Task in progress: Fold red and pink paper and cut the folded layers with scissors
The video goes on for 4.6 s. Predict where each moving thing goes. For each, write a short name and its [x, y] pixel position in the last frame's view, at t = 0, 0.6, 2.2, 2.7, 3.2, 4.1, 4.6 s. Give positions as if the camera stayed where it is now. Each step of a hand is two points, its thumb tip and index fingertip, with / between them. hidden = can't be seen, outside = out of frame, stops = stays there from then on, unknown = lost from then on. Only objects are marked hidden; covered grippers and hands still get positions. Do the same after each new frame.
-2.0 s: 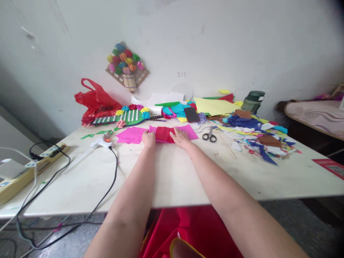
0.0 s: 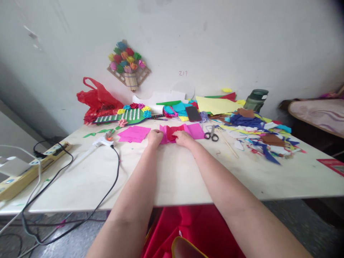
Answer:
red paper: [173, 133] [173, 133] [165, 133] [163, 133] stops
right hand: [177, 138]/[171, 135] [173, 135]/[171, 137] [165, 137]/[161, 133] [164, 141]/[163, 131] [166, 140]/[164, 131] [167, 140]/[162, 133] [165, 140]/[161, 133]

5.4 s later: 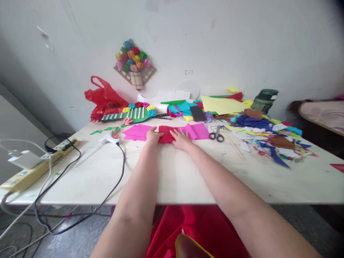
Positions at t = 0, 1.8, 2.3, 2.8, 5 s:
left hand: [164, 134]/[156, 127] [166, 135]/[163, 135] [166, 133]/[165, 134] [166, 132]/[164, 135] [162, 134]/[161, 132]

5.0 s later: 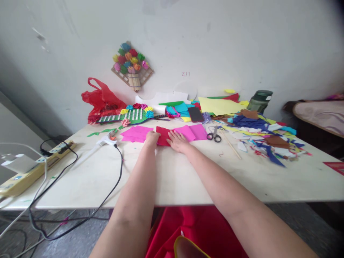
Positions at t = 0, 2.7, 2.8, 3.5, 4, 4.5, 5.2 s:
red paper: [163, 136] [162, 136] [162, 136] [162, 136] [165, 132] [167, 131] [169, 130]

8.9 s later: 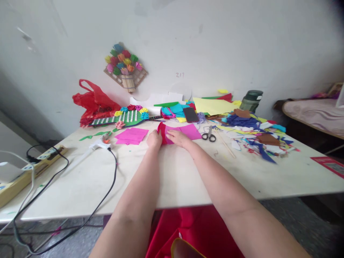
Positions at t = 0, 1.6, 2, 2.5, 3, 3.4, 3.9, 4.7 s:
long pink paper strip: [184, 133] [182, 134] [182, 134] [176, 134] [184, 131] [184, 131] [173, 133] [172, 132]
black-handled scissors: [209, 135] [206, 134] [206, 120] [183, 118] [160, 133] [161, 134] [178, 128] [178, 130]
right hand: [166, 135]/[166, 132] [202, 133]/[206, 130] [204, 124]/[206, 119] [181, 120]/[185, 118] [165, 139]/[159, 133] [167, 139]/[160, 133] [172, 131]/[174, 130] [173, 131]/[177, 131]

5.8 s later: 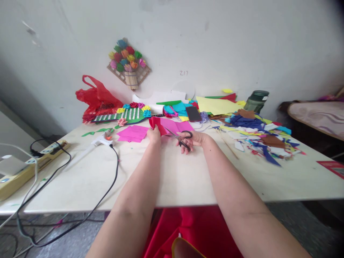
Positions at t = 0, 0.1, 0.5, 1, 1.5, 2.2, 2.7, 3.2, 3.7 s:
black-handled scissors: [179, 138] [178, 138] [175, 136] [173, 136] [171, 136] stops
right hand: [176, 133]/[177, 146] [176, 132]/[176, 145] [172, 129]/[171, 141] [171, 130]/[169, 139] [169, 131]/[168, 140] stops

